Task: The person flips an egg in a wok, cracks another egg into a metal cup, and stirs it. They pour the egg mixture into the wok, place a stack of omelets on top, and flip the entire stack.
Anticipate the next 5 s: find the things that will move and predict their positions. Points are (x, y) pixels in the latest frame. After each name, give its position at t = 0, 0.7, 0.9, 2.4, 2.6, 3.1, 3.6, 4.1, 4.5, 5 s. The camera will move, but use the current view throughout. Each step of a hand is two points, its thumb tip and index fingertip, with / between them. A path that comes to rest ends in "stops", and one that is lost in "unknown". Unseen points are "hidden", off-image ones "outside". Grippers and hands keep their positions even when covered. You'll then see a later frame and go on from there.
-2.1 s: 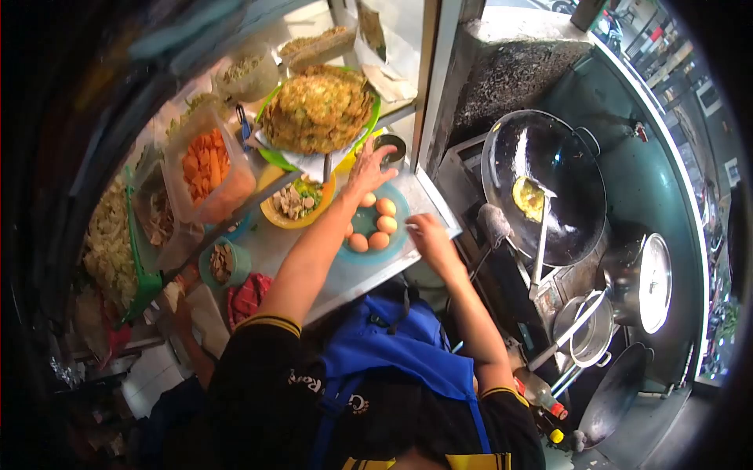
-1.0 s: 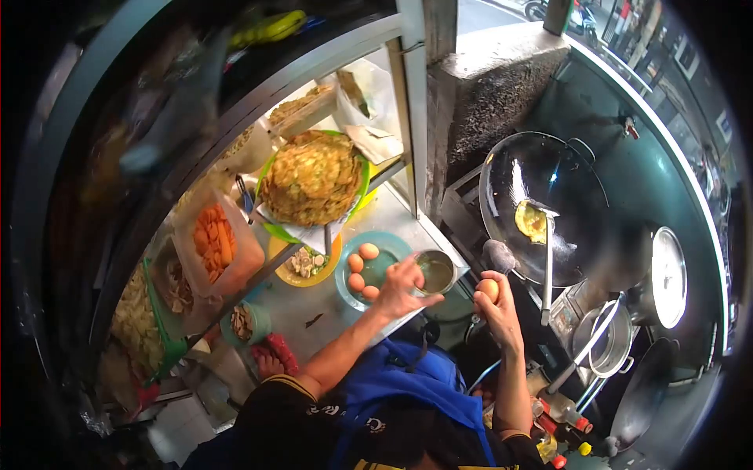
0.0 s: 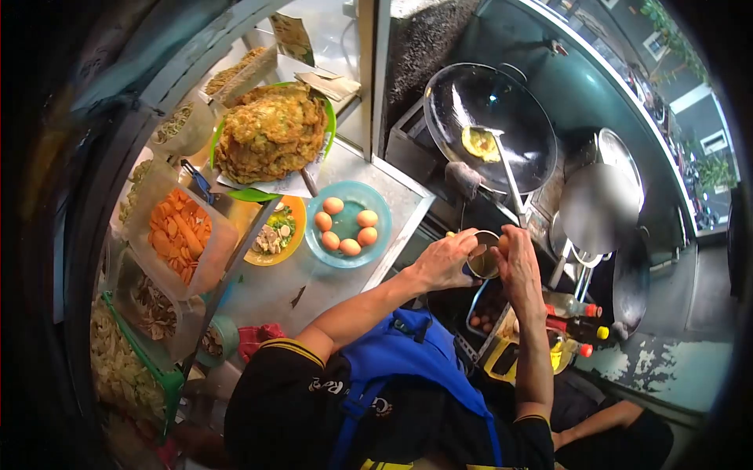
metal cup: (484, 255) (534, 293) (541, 305) (552, 362) (550, 362) (556, 365) (547, 385) (548, 371) (534, 366) (531, 363)
brown egg: hidden (555, 292) (562, 303) (576, 359) (577, 358) (584, 366) (574, 388) hidden hidden hidden
metal fork: (473, 255) (526, 278) (535, 290) (561, 342) (557, 345) (558, 351) (552, 352) (545, 353) (523, 355) (519, 357)
left hand: (476, 282)/(468, 253) (522, 319)/(534, 282) (524, 329)/(534, 299) (537, 377)/(554, 352) (534, 374)/(555, 354) (534, 376)/(564, 357) (526, 395)/(550, 378) (529, 383)/(543, 363) (518, 378)/(533, 362) (515, 379)/(526, 360)
right hand: (495, 251)/(505, 229) (539, 296)/(554, 292) (547, 309)/(562, 298) (565, 357)/(577, 355) (566, 356)/(577, 358) (577, 363)/(582, 361) (564, 382)/(573, 383) (507, 407)/(509, 409) (536, 393)/(540, 395) (533, 373)/(531, 375)

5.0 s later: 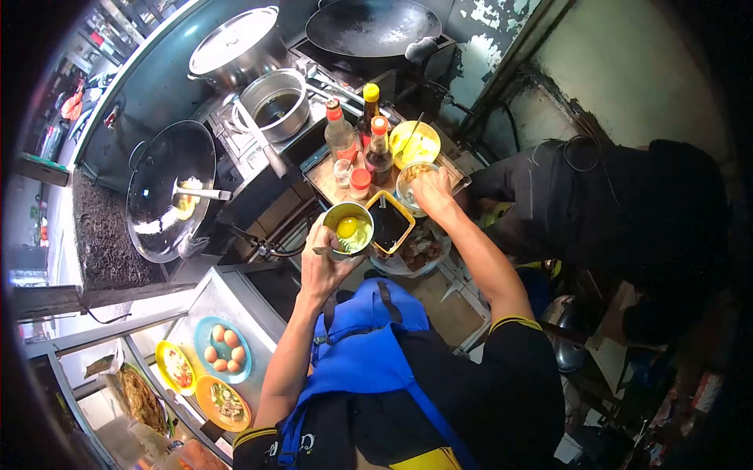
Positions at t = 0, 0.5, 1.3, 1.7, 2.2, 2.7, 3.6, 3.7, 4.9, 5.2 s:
metal cup: (347, 229) (369, 213) (366, 214) (316, 239) (233, 306) (203, 393) outside outside (212, 439) (201, 400)
metal fork: (328, 249) (354, 227) (351, 227) (317, 227) (217, 304) (195, 395) outside outside (218, 438) (206, 421)
left hand: (367, 252)/(337, 239) (383, 236)/(360, 222) (379, 239)/(353, 229) (339, 260)/(297, 232) (260, 307)/(208, 312) (220, 381)/(191, 402) outside outside (221, 432)/(210, 450) (207, 387)/(192, 400)
right hand: (418, 187)/(420, 190) (452, 192)/(448, 187) (429, 200)/(425, 186) (313, 218)/(320, 215) (214, 296)/(215, 293) (194, 395)/(190, 393) outside outside (205, 456)/(210, 459) (189, 402)/(190, 404)

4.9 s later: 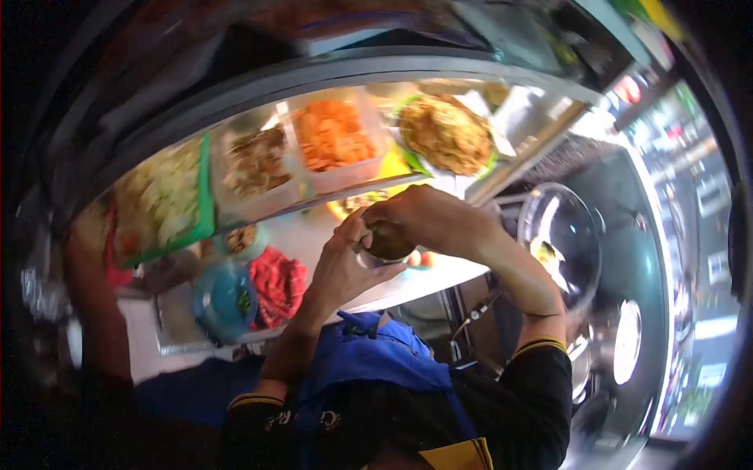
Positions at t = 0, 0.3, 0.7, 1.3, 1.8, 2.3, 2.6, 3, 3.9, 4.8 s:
metal cup: (389, 240) (442, 268) (489, 312) (509, 353) (516, 351) (503, 320) (504, 294) (504, 280) (506, 275) (512, 277)
metal fork: (391, 254) (417, 255) (484, 289) (510, 338) (535, 360) (528, 323) (526, 304) (523, 284) (531, 274) (512, 281)
left hand: (397, 268)/(372, 215) (452, 290)/(446, 254) (477, 333)/(503, 308) (490, 369)/(510, 354) (493, 369)/(535, 332) (484, 342)/(513, 296) (491, 314)/(512, 269) (496, 303)/(507, 257) (496, 295)/(510, 252) (500, 304)/(513, 266)
right hand: (389, 236)/(373, 227) (456, 265)/(451, 261) (505, 326)/(508, 330) (520, 372)/(528, 360) (546, 363)/(535, 361) (538, 319)/(536, 322) (536, 292)/(533, 294) (534, 284)/(531, 284) (536, 276)/(536, 276) (513, 294)/(517, 285)

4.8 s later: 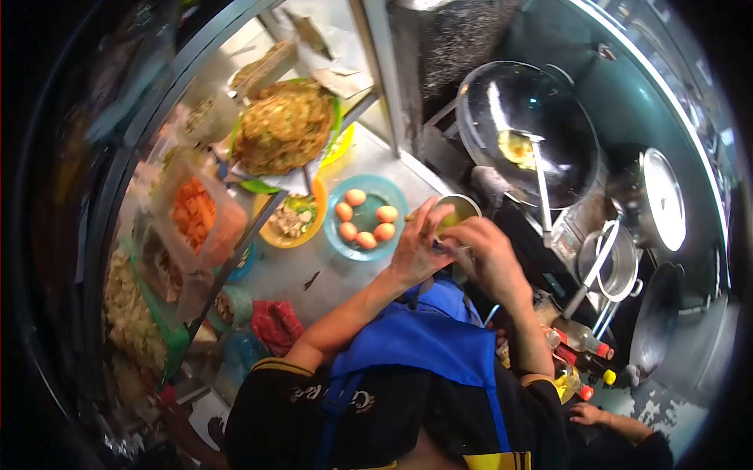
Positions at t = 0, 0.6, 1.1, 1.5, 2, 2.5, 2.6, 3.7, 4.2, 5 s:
metal cup: (456, 219) (401, 232) (394, 234) (390, 237) (398, 234) (401, 229) (403, 228) (396, 233) (395, 237) (388, 238)
metal fork: (440, 237) (382, 244) (375, 249) (371, 251) hidden hidden hidden hidden hidden hidden
long metal spatula: (542, 187) (542, 174) (569, 181) (566, 183) (538, 166) (576, 181) (577, 185) (534, 178) (575, 187) (540, 122)
small fried egg: (518, 148) (518, 148) (518, 147) (519, 147) (520, 135) (553, 150) (553, 150) (553, 150) (526, 144) (499, 126)
left hand: (459, 255)/(446, 207) (415, 260)/(386, 243) (411, 262)/(381, 244) (407, 264)/(377, 248) (414, 262)/(386, 246) (417, 257)/(386, 241) (419, 258)/(388, 241) (413, 261)/(382, 243) (413, 264)/(382, 250) (408, 267)/(374, 253)
right hand: (449, 252)/(449, 238) (552, 199)/(545, 200) (611, 195)/(598, 181) (612, 194)/(597, 176) (562, 198)/(562, 178) (572, 228)/(579, 216) (574, 230)/(581, 218) (549, 212)/(546, 197) (610, 204)/(600, 183) (576, 140)/(574, 142)

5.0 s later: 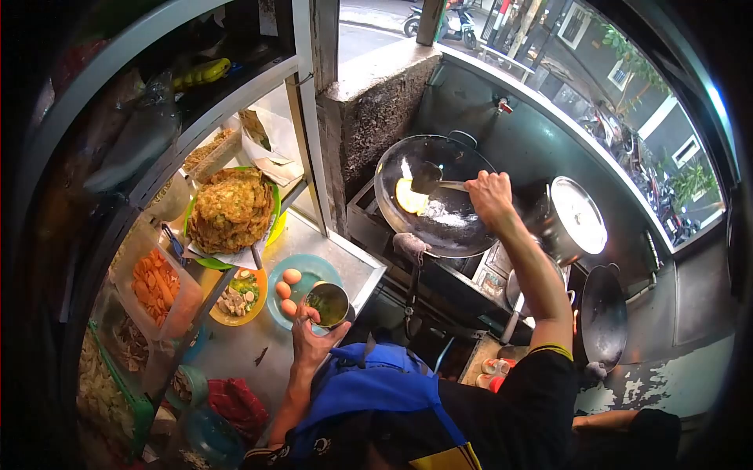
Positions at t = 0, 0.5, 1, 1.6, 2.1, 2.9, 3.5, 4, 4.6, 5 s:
metal cup: (327, 304) (332, 303) (332, 299) (327, 301) (331, 301) (343, 298) (342, 299) (341, 298) stops
long metal spatula: (447, 184) (457, 214) (453, 229) (477, 222) (448, 218) (468, 234) (455, 223) (468, 221) (443, 172) (462, 202)
small fried egg: (411, 196) (431, 205) (431, 205) (434, 205) (430, 193) (437, 204) (437, 204) (436, 204) (412, 190) (434, 208)
left hand: (348, 326)/(317, 319) (351, 324)/(321, 314) (353, 324)/(317, 288) (346, 322)/(317, 314) (350, 322)/(320, 314) (361, 322)/(331, 309) (360, 322)/(326, 286) (360, 323)/(329, 308) stops
right hand: (477, 193)/(475, 194) (486, 230)/(477, 220) (474, 252)/(469, 240) (506, 230)/(497, 217) (465, 241)/(465, 228) (477, 265)/(483, 255) (477, 246)/(473, 232) (497, 228)/(489, 214) (468, 181)/(470, 184) (485, 217)/(483, 205)

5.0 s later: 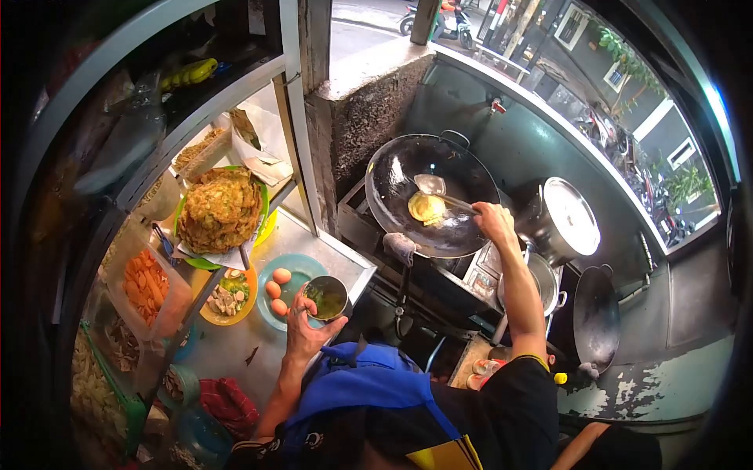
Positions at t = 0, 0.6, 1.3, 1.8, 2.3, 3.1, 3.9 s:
metal cup: (325, 298) (341, 288) (364, 278) (361, 275) (354, 272) (348, 267) (335, 287)
metal fork: hidden (327, 303) (375, 266) (368, 272) (367, 272) (362, 267) (316, 295)
long metal spatula: (453, 202) (452, 237) stops
left hand: (344, 322)/(313, 311) (355, 313)/(330, 292) (371, 302)/(354, 263) (371, 297)/(346, 255) (366, 293)/(336, 253) (359, 289)/(330, 249) (350, 311)/(323, 288)
right hand: (476, 218)/(474, 206) (469, 275)/(471, 263) (387, 265)/(387, 260) (377, 274)/(374, 266) (379, 279)/(374, 272) (391, 291)/(383, 280) (462, 277)/(474, 262)

